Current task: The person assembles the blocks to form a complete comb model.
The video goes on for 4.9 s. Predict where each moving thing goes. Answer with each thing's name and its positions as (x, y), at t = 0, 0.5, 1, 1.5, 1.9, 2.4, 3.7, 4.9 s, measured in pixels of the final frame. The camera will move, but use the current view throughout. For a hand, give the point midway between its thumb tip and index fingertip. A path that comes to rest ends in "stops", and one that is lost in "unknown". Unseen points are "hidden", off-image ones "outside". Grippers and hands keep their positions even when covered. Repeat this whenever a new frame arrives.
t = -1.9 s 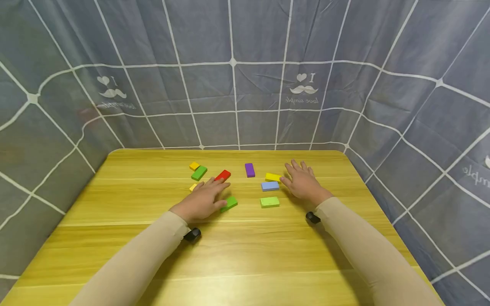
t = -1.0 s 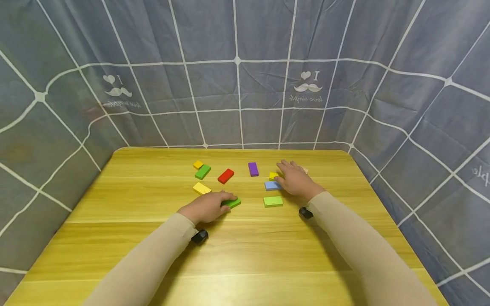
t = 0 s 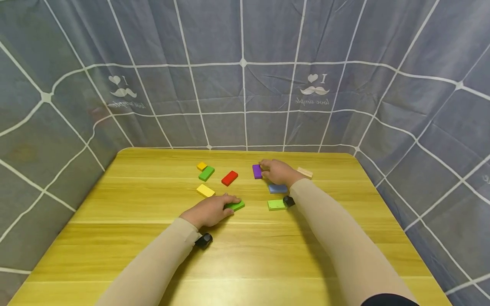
left hand: (235, 206) (235, 205) (235, 206) (235, 205) (235, 206) (235, 206) (235, 206) (227, 178)
right hand: (258, 168) (256, 169) (255, 167) (253, 165) (253, 164) (257, 165) (279, 178) (280, 179)

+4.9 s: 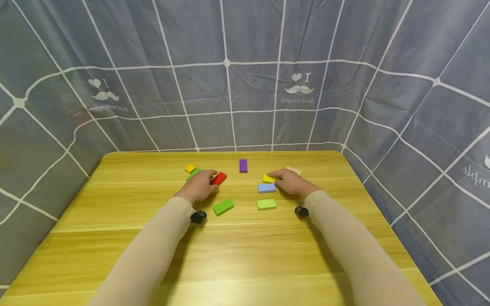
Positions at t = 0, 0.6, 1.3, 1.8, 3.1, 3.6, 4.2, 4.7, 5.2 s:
red rectangular block: (219, 179) (220, 179) (221, 179) (233, 183) (244, 180) stops
left hand: (215, 179) (216, 181) (216, 181) (229, 183) (239, 178) stops

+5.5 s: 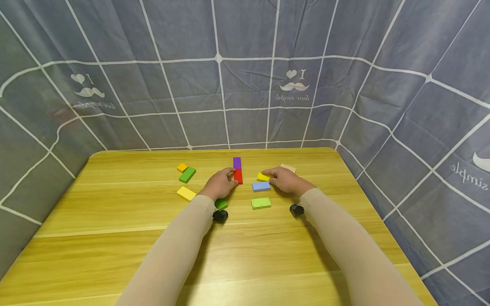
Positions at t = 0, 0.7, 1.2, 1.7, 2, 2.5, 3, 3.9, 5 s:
green rectangular block: (220, 205) (220, 205) (220, 205) (220, 205) (220, 205) (218, 205) (218, 206) (218, 206) (235, 196)
left hand: (234, 176) (234, 176) (227, 185) (221, 194) (218, 199) (217, 204) (212, 203) (213, 208) (232, 196)

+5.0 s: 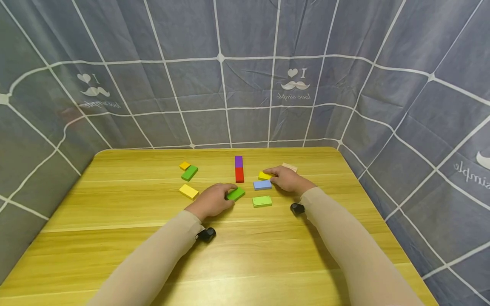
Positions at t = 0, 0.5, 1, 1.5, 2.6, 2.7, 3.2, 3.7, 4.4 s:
left hand: (233, 195) (238, 194) (239, 192) (236, 190) (237, 188) (237, 188) (237, 188) (237, 188) (233, 181)

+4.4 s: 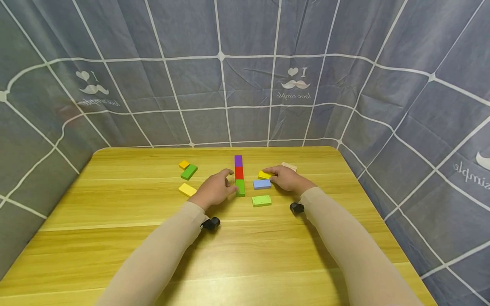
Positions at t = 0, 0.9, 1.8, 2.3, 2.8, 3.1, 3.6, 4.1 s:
left hand: (233, 180) (183, 160) (177, 165) stops

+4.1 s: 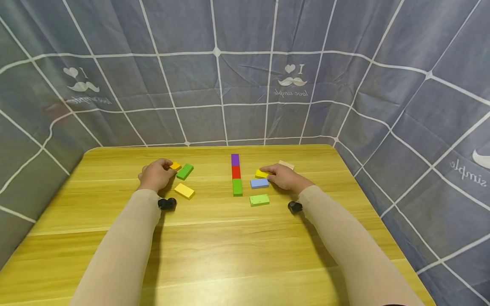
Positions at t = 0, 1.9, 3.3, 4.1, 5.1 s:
small orange square block: (175, 166) (193, 176) (230, 203) (237, 205) (239, 199)
left hand: (171, 168) (188, 177) (227, 203) (233, 205) (235, 200)

